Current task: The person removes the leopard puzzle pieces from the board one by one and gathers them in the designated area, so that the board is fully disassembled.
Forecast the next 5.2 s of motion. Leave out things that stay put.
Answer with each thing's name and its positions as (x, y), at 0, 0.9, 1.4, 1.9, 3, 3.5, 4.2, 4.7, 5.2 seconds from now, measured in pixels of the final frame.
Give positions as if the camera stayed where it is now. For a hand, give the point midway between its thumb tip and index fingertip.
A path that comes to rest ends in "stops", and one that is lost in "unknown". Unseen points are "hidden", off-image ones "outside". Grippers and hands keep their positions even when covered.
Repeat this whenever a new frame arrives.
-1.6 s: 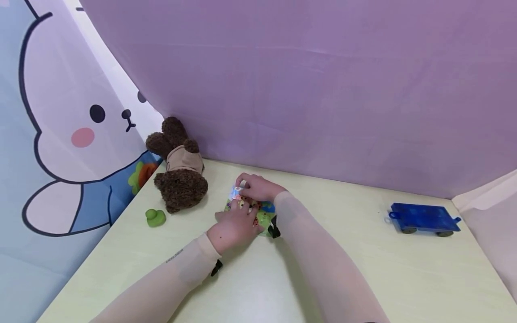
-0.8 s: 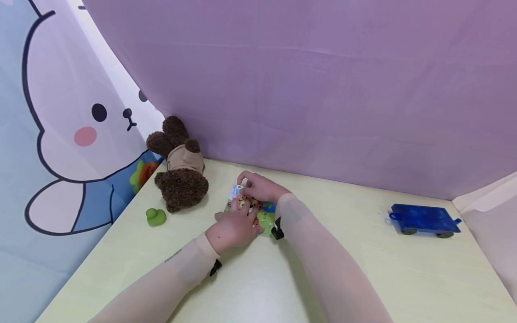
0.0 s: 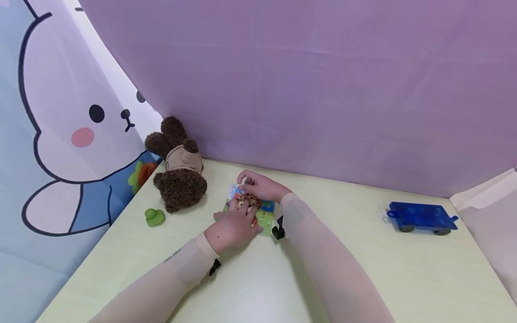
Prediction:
puzzle piece with sky and leopard ear: (238, 191) (274, 182) (299, 191) (295, 202) (295, 203) (295, 202) hidden hidden hidden
right hand: (237, 186) (276, 174) (300, 184) (293, 194) (289, 193) (280, 185) (247, 192) stops

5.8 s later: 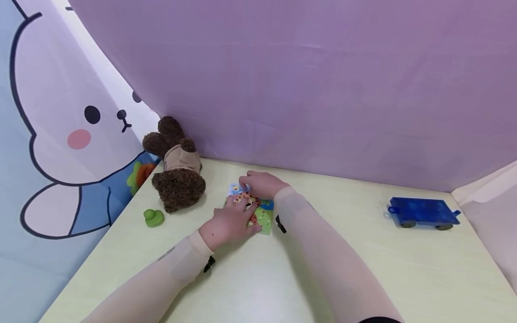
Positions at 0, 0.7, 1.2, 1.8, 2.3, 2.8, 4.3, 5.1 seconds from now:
puzzle piece with orange leopard head: (250, 196) (250, 195) (250, 194) (250, 193) (250, 193) (250, 194) (314, 191) (316, 201)
right hand: (245, 191) (243, 191) (246, 190) (247, 189) (247, 189) (246, 188) (312, 186) (312, 196)

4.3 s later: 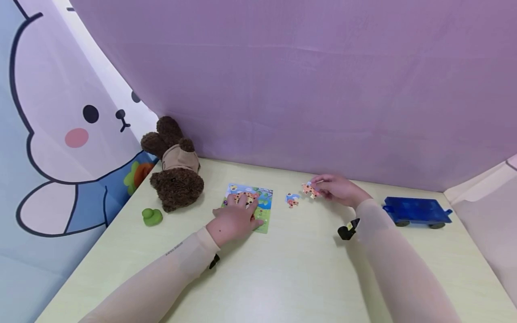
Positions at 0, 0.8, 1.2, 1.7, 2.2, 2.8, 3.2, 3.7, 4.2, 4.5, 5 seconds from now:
puzzle piece with orange leopard head: (312, 190) (314, 200) (313, 201) (312, 201) (313, 201) (310, 201) (310, 201) hidden hidden hidden hidden
right hand: (310, 186) (310, 196) (308, 198) (309, 196) (310, 195) (293, 182) (272, 178) (259, 182) (256, 191) stops

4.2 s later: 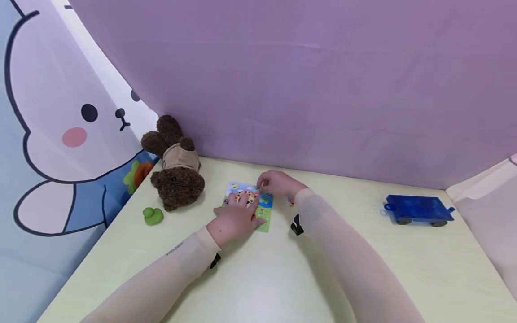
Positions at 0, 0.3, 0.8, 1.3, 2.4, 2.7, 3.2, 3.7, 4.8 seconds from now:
blue and green puzzle piece: (265, 197) (265, 197) (265, 197) (265, 197) (264, 200) (264, 199) (264, 199) (265, 195) (293, 185)
right hand: (257, 190) (258, 190) (255, 189) (254, 190) (251, 192) (252, 192) (252, 194) (261, 190) (290, 177)

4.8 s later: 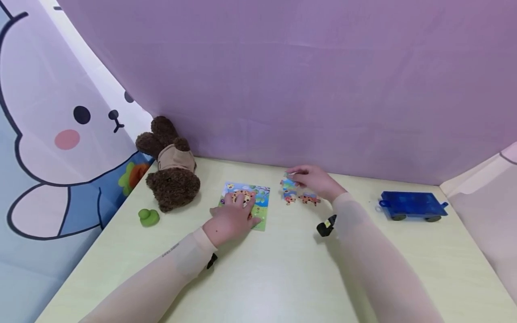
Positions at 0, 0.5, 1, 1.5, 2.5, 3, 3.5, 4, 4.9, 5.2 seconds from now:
blue and green puzzle piece: (289, 184) (322, 190) (333, 203) stops
left hand: (257, 208) (257, 208) (257, 208) (257, 208) (257, 208) (254, 212) (253, 212) (254, 212) (254, 219) (254, 220)
right hand: (287, 176) (319, 184) (330, 195) (327, 197) (328, 196) (318, 181) (262, 183) (228, 191) (227, 198) (226, 199)

